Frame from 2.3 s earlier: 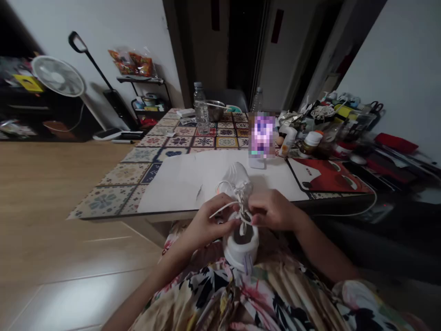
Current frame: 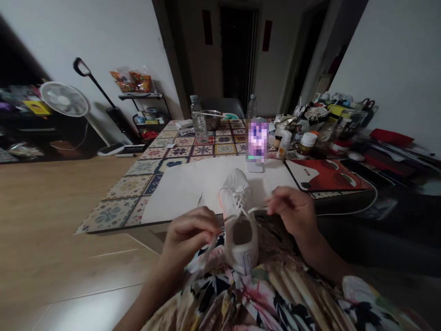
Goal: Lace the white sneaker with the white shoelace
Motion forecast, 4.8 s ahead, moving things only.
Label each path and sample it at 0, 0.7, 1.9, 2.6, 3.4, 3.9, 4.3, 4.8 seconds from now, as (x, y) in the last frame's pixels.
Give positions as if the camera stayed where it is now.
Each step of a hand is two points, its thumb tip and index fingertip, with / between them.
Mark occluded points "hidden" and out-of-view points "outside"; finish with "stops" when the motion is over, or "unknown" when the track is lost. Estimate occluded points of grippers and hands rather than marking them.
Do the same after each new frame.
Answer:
white shoelace: (240, 208) (241, 221) (237, 220) (239, 209) (239, 209) (238, 209) (241, 207) (237, 205)
left hand: (219, 235)/(219, 237) (243, 239)/(240, 243) (232, 225)/(227, 225) (204, 200)/(205, 205) (222, 211)/(221, 215) (243, 216)/(239, 203) (243, 214)/(238, 216) (237, 214)/(230, 216)
right hand: (273, 201)/(269, 204) (255, 220)/(256, 228) (245, 235)/(238, 235) (276, 217)/(279, 220) (266, 210)/(262, 210) (240, 212)/(240, 212) (243, 206)/(243, 206) (244, 211)/(241, 198)

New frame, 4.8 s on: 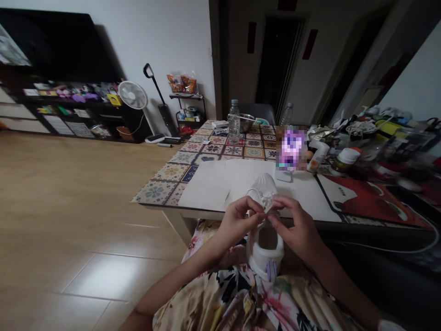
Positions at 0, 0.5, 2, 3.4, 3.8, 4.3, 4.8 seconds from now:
white shoelace: (266, 208) (266, 205) (263, 210) (268, 225) (266, 222) (267, 206) (264, 222)
left hand: (266, 216)/(258, 217) (266, 215)/(267, 214) (260, 218)/(254, 220) (272, 230)/(266, 229) (271, 224)/(261, 230) (229, 203)/(231, 212) (270, 240)/(268, 229)
right hand: (273, 215)/(272, 201) (270, 214)/(268, 216) (266, 220)/(259, 217) (276, 227)/(282, 230) (273, 225)/(277, 227) (323, 205)/(314, 219) (275, 234)/(265, 232)

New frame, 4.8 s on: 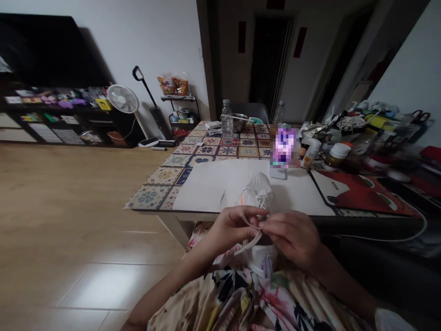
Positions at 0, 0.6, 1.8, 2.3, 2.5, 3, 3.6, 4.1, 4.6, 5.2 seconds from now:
white shoelace: (258, 221) (262, 219) (262, 212) stops
left hand: (264, 238)/(263, 227) (267, 236)/(259, 236) (227, 194)/(223, 201) (246, 221)/(242, 228) (245, 217)/(241, 219) (262, 215)/(259, 209) (264, 219)/(259, 215) (265, 220)/(256, 218) stops
right hand: (269, 231)/(259, 230) (269, 225)/(267, 224) (318, 218)/(316, 224) (282, 220)/(283, 223) (296, 219)/(294, 222) (266, 209)/(264, 211) (275, 157)/(274, 149) (281, 156)/(282, 152) (277, 158)/(276, 155) (280, 157)/(279, 155)

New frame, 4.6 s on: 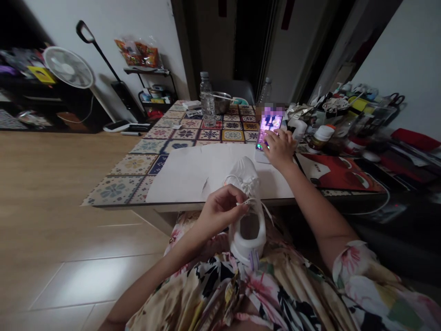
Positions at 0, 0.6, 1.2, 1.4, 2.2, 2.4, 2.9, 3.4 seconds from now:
left hand: (249, 208)/(240, 207) (251, 208)/(239, 206) (251, 205)/(243, 203) (251, 204)/(241, 204) (247, 204)/(241, 204) (249, 203)/(243, 202) (247, 204)/(242, 205) (243, 201)/(243, 200)
right hand: (262, 143)/(261, 139) (265, 141)/(264, 140) (247, 208)/(248, 203) (246, 202)/(245, 202) (266, 162)/(266, 153) (254, 188)/(255, 186) (255, 197)/(251, 202) (247, 202)/(243, 200)

